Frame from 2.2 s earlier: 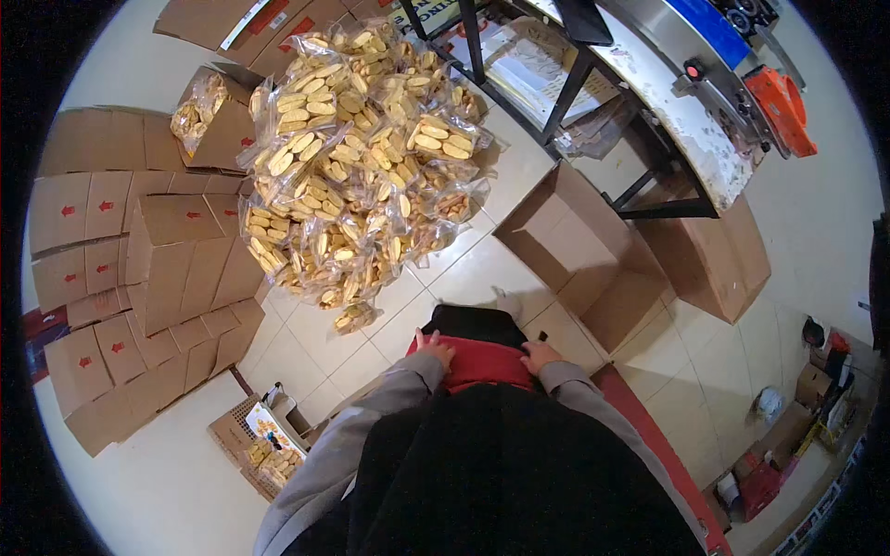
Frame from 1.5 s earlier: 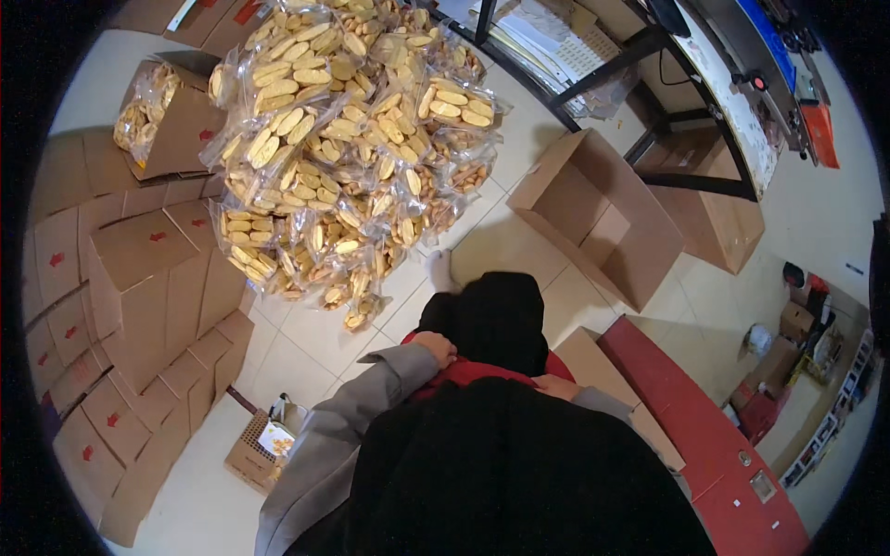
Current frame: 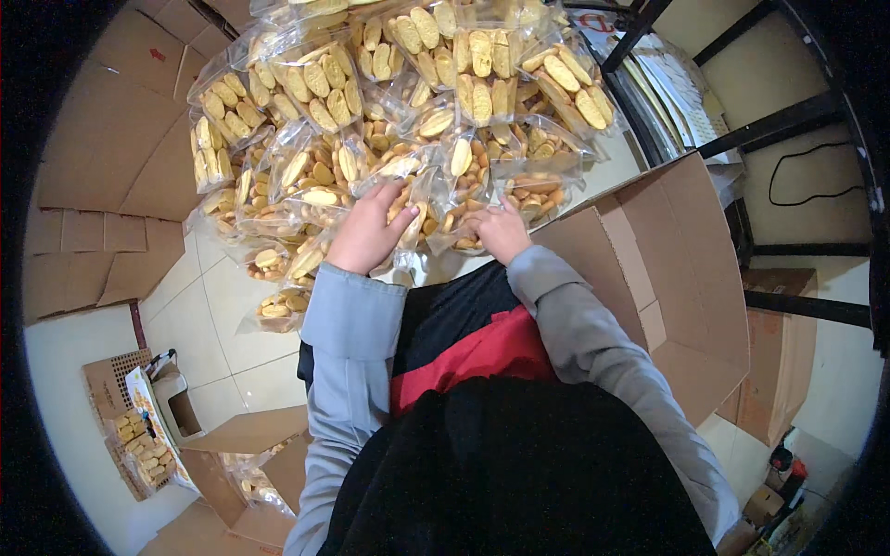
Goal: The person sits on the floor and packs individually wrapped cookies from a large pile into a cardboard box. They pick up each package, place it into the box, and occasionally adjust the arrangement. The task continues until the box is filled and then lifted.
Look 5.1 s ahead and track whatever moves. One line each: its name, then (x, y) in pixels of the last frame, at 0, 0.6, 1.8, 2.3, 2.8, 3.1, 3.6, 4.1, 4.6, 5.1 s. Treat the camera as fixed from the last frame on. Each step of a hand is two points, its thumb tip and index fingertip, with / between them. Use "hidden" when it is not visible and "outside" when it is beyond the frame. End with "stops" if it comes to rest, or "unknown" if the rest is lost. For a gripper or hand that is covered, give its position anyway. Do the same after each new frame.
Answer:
clear bag of cookies: (463, 229) (742, 266) (599, 233) (597, 240) (597, 240) (597, 240) (597, 240) hidden hidden hidden
clear bag of cookies: (414, 227) (414, 227) (414, 227) (411, 233) (599, 227) (688, 278) (623, 217) (635, 216) stops
left hand: (411, 209)/(401, 185) (398, 199)/(394, 177) (395, 216)/(379, 184) (396, 239)/(378, 201) (261, 200)/(283, 168) (301, 179)/(320, 162) (419, 238)/(410, 206) (533, 338)/(539, 303) stops
right hand: (480, 233)/(470, 225) (821, 311)/(836, 290) (591, 259)/(608, 255) (429, 232)/(423, 230) (746, 315)/(760, 307) (750, 274)/(751, 269) (647, 217)/(649, 211) (568, 176)/(568, 176) stops

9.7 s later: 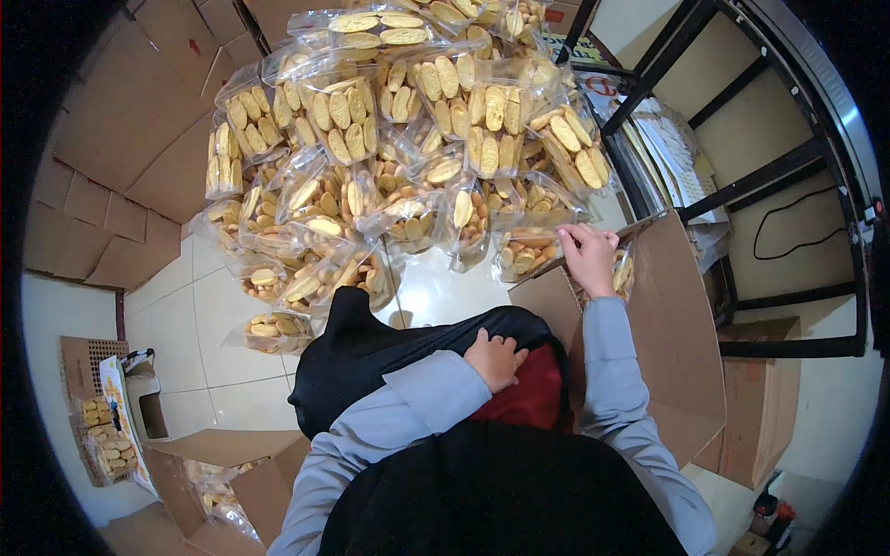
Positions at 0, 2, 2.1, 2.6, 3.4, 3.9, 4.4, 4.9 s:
clear bag of cookies: hidden (694, 330) (671, 356) (605, 360) (602, 330) stops

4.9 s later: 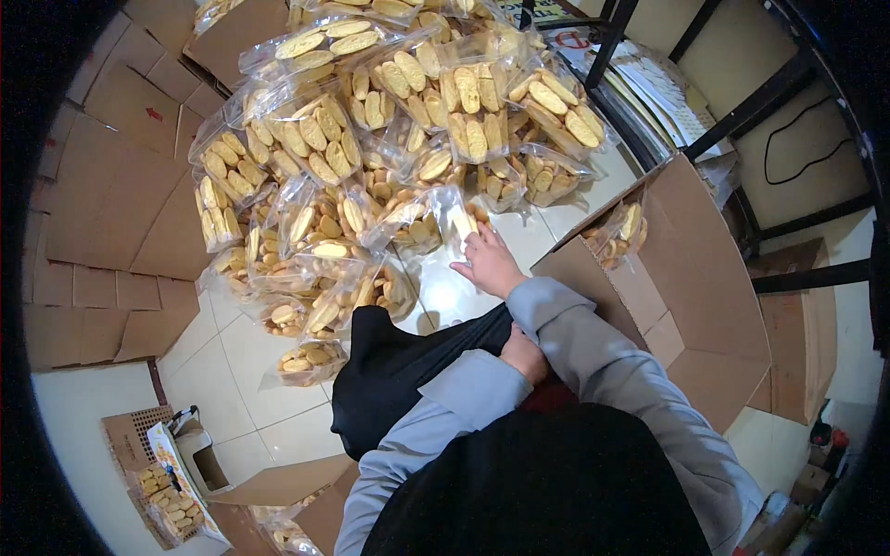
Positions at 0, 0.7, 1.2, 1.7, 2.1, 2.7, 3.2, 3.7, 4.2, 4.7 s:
clear bag of cookies: (463, 225) (469, 252) (473, 257) (517, 244) (714, 248) (626, 283) (633, 284) (680, 309) stops
clear bag of cookies: (387, 291) (387, 291) (387, 291) (387, 291) (387, 291) (387, 291) (387, 291) (385, 293) (401, 297) (474, 272)
left hand: (559, 352)/(549, 322) (551, 359)/(555, 336) (545, 366)/(542, 350) (546, 366)/(552, 328) (540, 364)/(546, 325) (543, 365)/(549, 327) (362, 263)/(344, 245) (353, 289)/(343, 280) (370, 296)/(365, 288) (424, 279)/(421, 275)
right hand: (459, 272)/(461, 241) (474, 283)/(481, 232) (476, 286)/(479, 234) (536, 294)/(547, 227) (714, 289)/(737, 230) (628, 298)/(647, 263) (640, 300)/(647, 261) (586, 321)/(594, 280) stops

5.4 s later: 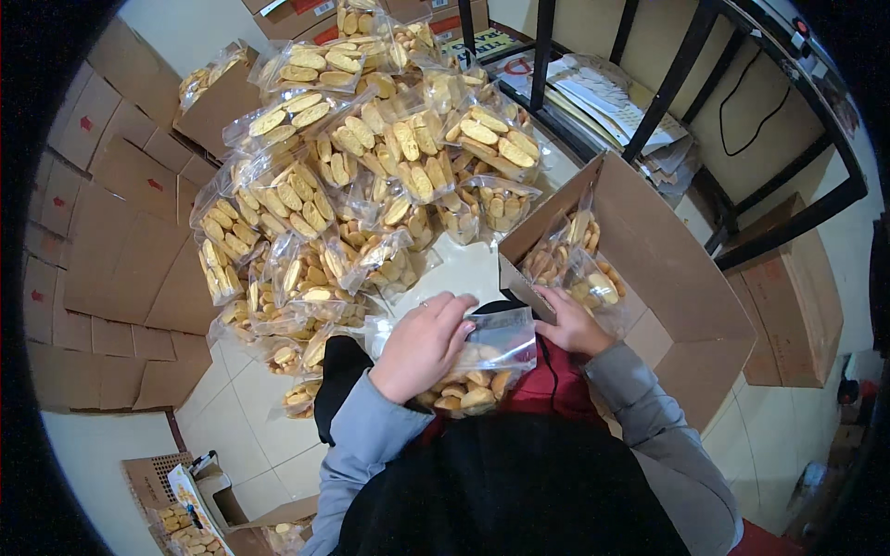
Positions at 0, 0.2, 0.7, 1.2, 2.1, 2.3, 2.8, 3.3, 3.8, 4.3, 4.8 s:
clear bag of cookies: (595, 285) (595, 285) (595, 285) (595, 285) (595, 285) (595, 285) (595, 285) (595, 285) (606, 310) (592, 299) (586, 308)
clear bag of cookies: (476, 370) (471, 367) (486, 364) (479, 371) (635, 241) (652, 237) (633, 241) (639, 254) (635, 259) (634, 262) (628, 264)
left hand: (468, 327)/(468, 306) (469, 312)/(460, 301) (495, 378)/(479, 319) (483, 392)/(447, 326) (377, 320)/(380, 308) (388, 325)/(390, 310) unknown
right hand: (536, 325)/(538, 286) (535, 323)/(538, 285) (544, 299)/(551, 267) (483, 388)/(469, 314) (651, 294)/(696, 207) (649, 271)/(668, 214) (639, 263)/(645, 214) (643, 273)/(658, 229) (629, 282)/(646, 239) stops

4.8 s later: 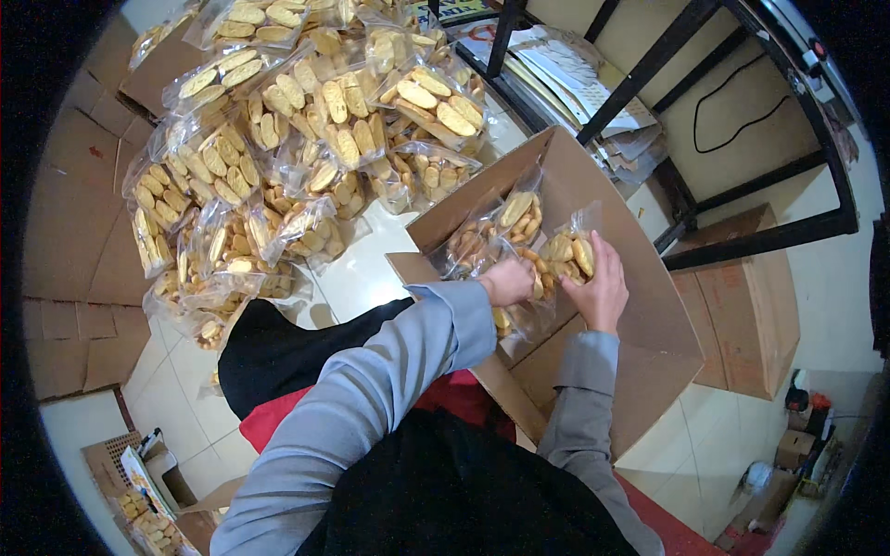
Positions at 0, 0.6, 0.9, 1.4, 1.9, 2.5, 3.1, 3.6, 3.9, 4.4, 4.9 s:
clear bag of cookies: (569, 254) (550, 239) (546, 247) stops
clear bag of cookies: hidden hidden hidden (240, 282) (240, 282) (251, 277) (253, 274) (274, 287) (249, 282) (295, 298) (329, 300)
clear bag of cookies: hidden hidden hidden (239, 331) (239, 331) hidden hidden hidden (213, 316) (242, 270) (280, 303)
left hand: (517, 293)/(516, 289) (518, 298)/(513, 297) (520, 298)/(515, 296) (398, 303)/(395, 282) (434, 359)/(437, 334) (243, 274)/(235, 285) (249, 278)/(253, 287) (223, 285)/(224, 296) (210, 281)/(215, 289) (296, 291)/(291, 295) (280, 250)/(278, 263)
right hand: (569, 276)/(597, 231) (553, 259)/(571, 214) (549, 266)/(568, 222) (499, 190)/(512, 156) (447, 189)/(450, 187) (444, 193)/(446, 191) (440, 197)/(444, 195) (434, 196)/(438, 196) (435, 194)/(439, 189) (335, 288)/(296, 253) (380, 280)/(380, 277)

